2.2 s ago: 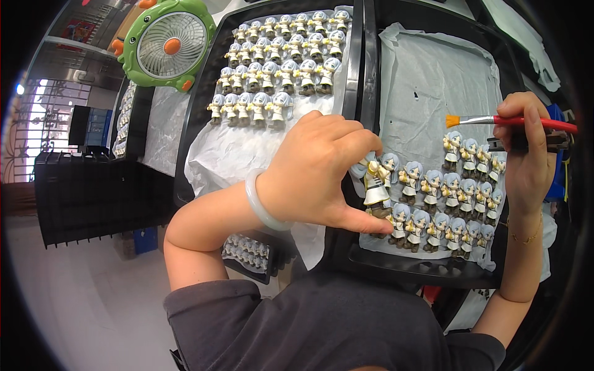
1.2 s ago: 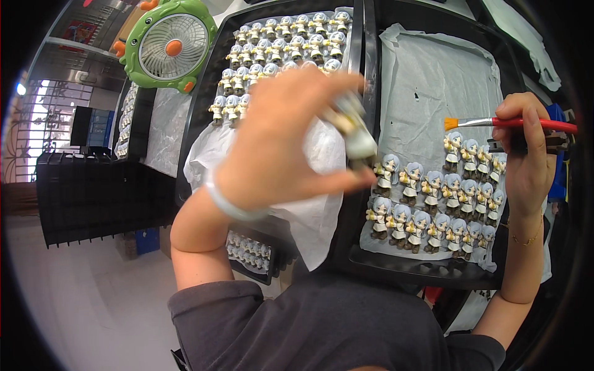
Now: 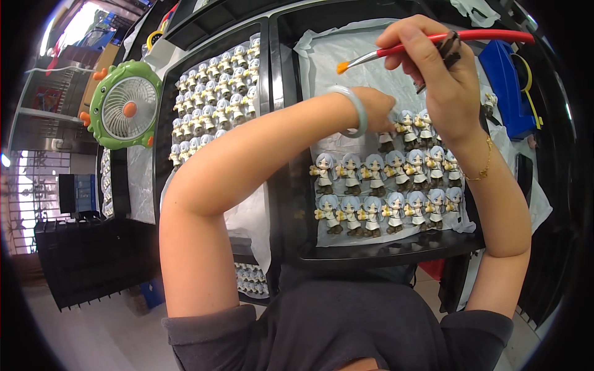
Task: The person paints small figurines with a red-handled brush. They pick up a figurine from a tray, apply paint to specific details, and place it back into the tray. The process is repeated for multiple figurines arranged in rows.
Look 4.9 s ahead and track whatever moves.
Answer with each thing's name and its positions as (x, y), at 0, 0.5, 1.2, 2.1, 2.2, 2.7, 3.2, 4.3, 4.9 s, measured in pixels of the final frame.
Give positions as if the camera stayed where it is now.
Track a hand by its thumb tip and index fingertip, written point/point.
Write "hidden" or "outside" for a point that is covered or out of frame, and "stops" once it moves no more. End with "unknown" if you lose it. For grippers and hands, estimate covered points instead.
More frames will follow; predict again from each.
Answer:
red-handled paintbrush: (434, 39) (420, 55) (402, 66) (398, 72) (397, 73) (398, 74) (409, 56) (421, 60) (404, 70)
dark metal cutter tool: (444, 56) (447, 66) (427, 79) (424, 82) (423, 82) (421, 85) (434, 72) (460, 72) (427, 84)
blue-haired figurine: (386, 133) (281, 157) (288, 175) (290, 178) (290, 179) (220, 128) (250, 130) hidden hidden
blue-haired figurine: (407, 129) (407, 129) (407, 129) (407, 129) (407, 129) (407, 129) (407, 129) (282, 139) (282, 166)
left hand: (389, 129)/(380, 111) (281, 201)/(299, 112) (285, 203)/(292, 141) (295, 207)/(289, 146) (295, 207)/(288, 146) (233, 150)/(226, 105) (243, 140)/(252, 112) (286, 192)/(290, 96) (284, 199)/(287, 136)
right hand: (413, 28)/(383, 41) (418, 33)/(386, 56) (410, 44)/(383, 65) (408, 48)/(385, 72) (408, 50)/(385, 72) (405, 52)/(383, 74) (425, 35)/(396, 48) (435, 37)/(399, 56) (419, 46)/(390, 68)

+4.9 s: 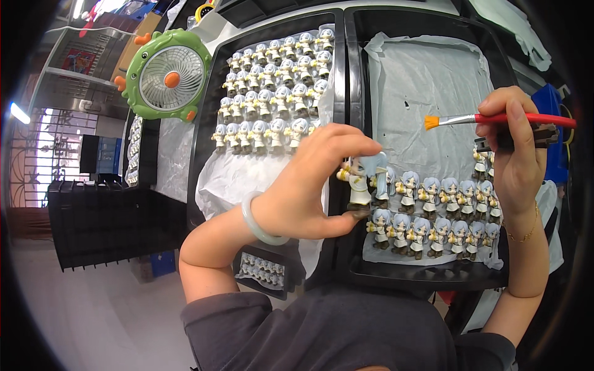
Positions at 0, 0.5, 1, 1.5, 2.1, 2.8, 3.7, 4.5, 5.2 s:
red-handled paintbrush: (499, 119) (494, 119) (488, 115) (512, 102) (531, 112) (530, 111) (500, 118) (496, 121) (491, 122)
dark metal cutter tool: (515, 139) (511, 140) (501, 139) (525, 130) (515, 121) (539, 135) (510, 140) (508, 142) (506, 143)
blue-haired figurine: (365, 183) (357, 193) (208, 136) (216, 163) (216, 165) stops
blue-haired figurine: (482, 162) (482, 162) (482, 162) (482, 162) (448, 162) (360, 164) (353, 195) (361, 200) (325, 140)
left hand: (350, 212)/(372, 150) (355, 217)/(358, 161) (218, 155)/(205, 119) (218, 185)/(217, 147) (463, 130)/(472, 117) (341, 209)/(372, 114) (356, 220)/(360, 160) (360, 227)/(364, 166) (322, 172)/(314, 108)
right hand: (518, 102)/(486, 111) (516, 104)/(484, 112) (518, 103)/(490, 105) (539, 97)/(509, 84) (512, 104)/(497, 102) (536, 95)/(504, 97) (509, 99)/(478, 114) (508, 104)/(479, 117) (510, 103)/(483, 114)

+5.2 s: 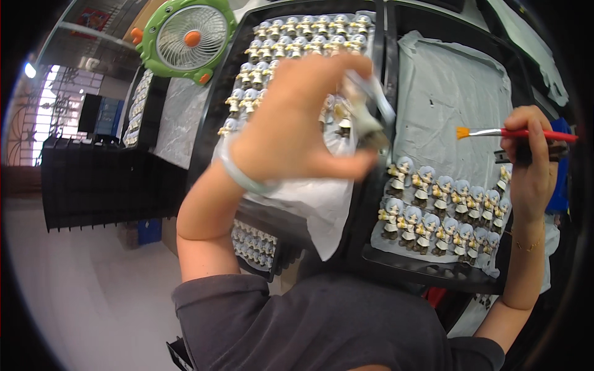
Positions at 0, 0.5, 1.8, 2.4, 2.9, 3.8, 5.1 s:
red-handled paintbrush: (516, 133) (510, 128) (551, 138) (524, 127) (524, 130) hidden (516, 124)
dark metal cutter tool: (527, 154) (519, 153) (561, 163) (534, 148) (536, 150) hidden (528, 151)
blue-haired figurine: (368, 113) (239, 136) hidden (243, 134) stops
blue-haired figurine: (504, 179) (504, 179) (426, 111) (400, 151) (406, 170) (397, 178) (257, 138)
left hand: (353, 147)/(361, 80) (235, 155)/(244, 121) (390, 150)/(416, 79) (375, 195)/(417, 113) (381, 199)/(420, 136) (383, 208)/(400, 146) (251, 153)/(268, 118)
right hand: (535, 120)/(510, 124) (540, 122)/(514, 121) (559, 125)/(529, 116) (539, 116)/(512, 120) (541, 119)/(512, 123) unknown

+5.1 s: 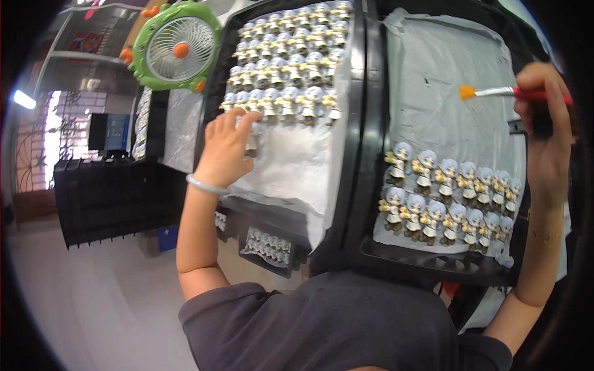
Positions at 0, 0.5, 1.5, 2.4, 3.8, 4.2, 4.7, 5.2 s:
red-handled paintbrush: (518, 93) (527, 80) (517, 95) (515, 98) (529, 80) (518, 91) (514, 93) (512, 93)
dark metal cutter tool: (535, 123) (543, 108) (538, 119) (536, 121) (546, 107) (537, 117) (536, 116) (533, 115)
blue-haired figurine: (399, 162) (407, 167) (381, 158) (385, 175) (270, 136) stops
blue-haired figurine: (424, 171) (424, 171) (424, 171) (424, 171) (429, 169) (394, 161) (381, 160) (382, 167)
left hand: (249, 152)/(260, 116) (399, 159)/(401, 151) (369, 190)/(398, 125) (369, 194)/(399, 140) (423, 160)/(432, 140) (372, 221)/(414, 104) (368, 188)/(395, 123) (374, 195)/(386, 131)
right hand: (553, 97)/(525, 80) (537, 57)/(510, 66) (537, 82)/(512, 86) (537, 87)/(514, 90) (538, 63)/(512, 69) (526, 73)/(496, 84) (532, 80)/(506, 84) (530, 82)/(506, 85)

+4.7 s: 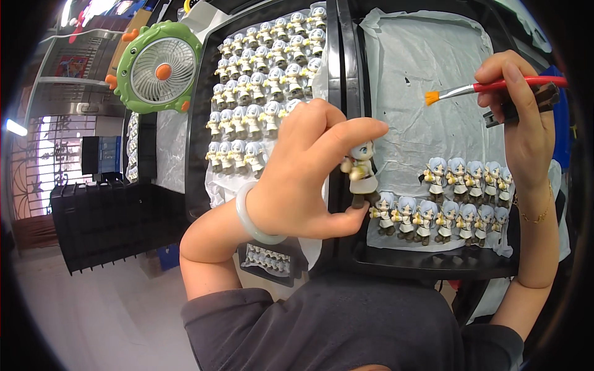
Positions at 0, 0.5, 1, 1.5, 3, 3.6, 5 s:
red-handled paintbrush: (495, 85) (493, 85) (490, 84) (491, 85) (497, 71) (495, 74) (499, 68)
blue-haired figurine: (361, 173) (363, 180) (345, 154) (273, 154) stops
blue-haired figurine: (435, 177) (435, 177) (435, 177) (435, 177) (378, 172) (370, 175) hidden
left hand: (352, 200)/(371, 135) (359, 206)/(364, 143) (329, 175)/(337, 114) (269, 178)/(271, 139) (360, 213)/(389, 125) (360, 205)/(372, 135) (345, 147)/(374, 115)
right hand: (513, 69)/(486, 76) (512, 72)/(486, 77) (510, 66)/(481, 73) (518, 73)/(496, 75) (516, 56)/(487, 63) (518, 65)/(490, 66) (530, 39)/(500, 49)

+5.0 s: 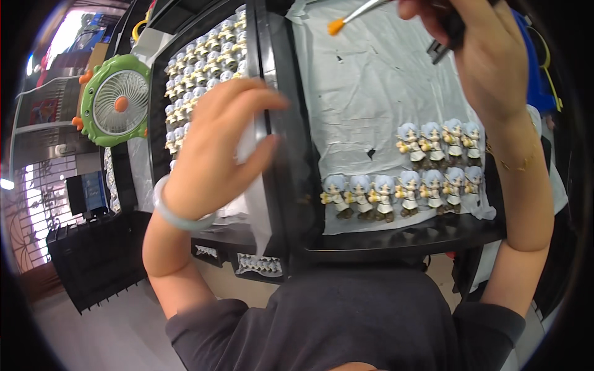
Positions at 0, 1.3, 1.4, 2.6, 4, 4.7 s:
red-handled paintbrush: (399, 3) (419, 19) (419, 19) (403, 48) (409, 45) (398, 45)
dark metal cutter tool: (449, 35) (452, 37) (452, 37) (458, 51) (440, 59) (428, 61)
blue-haired figurine: (201, 164) (201, 164) (201, 164) (201, 164) hidden (215, 168)
blue-haired figurine: hidden (201, 160) (201, 160) (201, 160) (238, 161) (243, 161)
blue-haired figurine: (409, 144) (243, 160) (245, 161) (283, 167) (254, 161) (254, 161)
left hand: (269, 140)/(285, 102) (276, 211)/(245, 114) (275, 210)/(246, 112) (294, 193)/(287, 122) (245, 178)/(236, 136) (228, 186)/(217, 149)
right hand: outside outside/(408, 14) outside/(408, 13) (417, 15)/(394, 45) (432, 11)/(409, 39) (433, 16)/(409, 37)

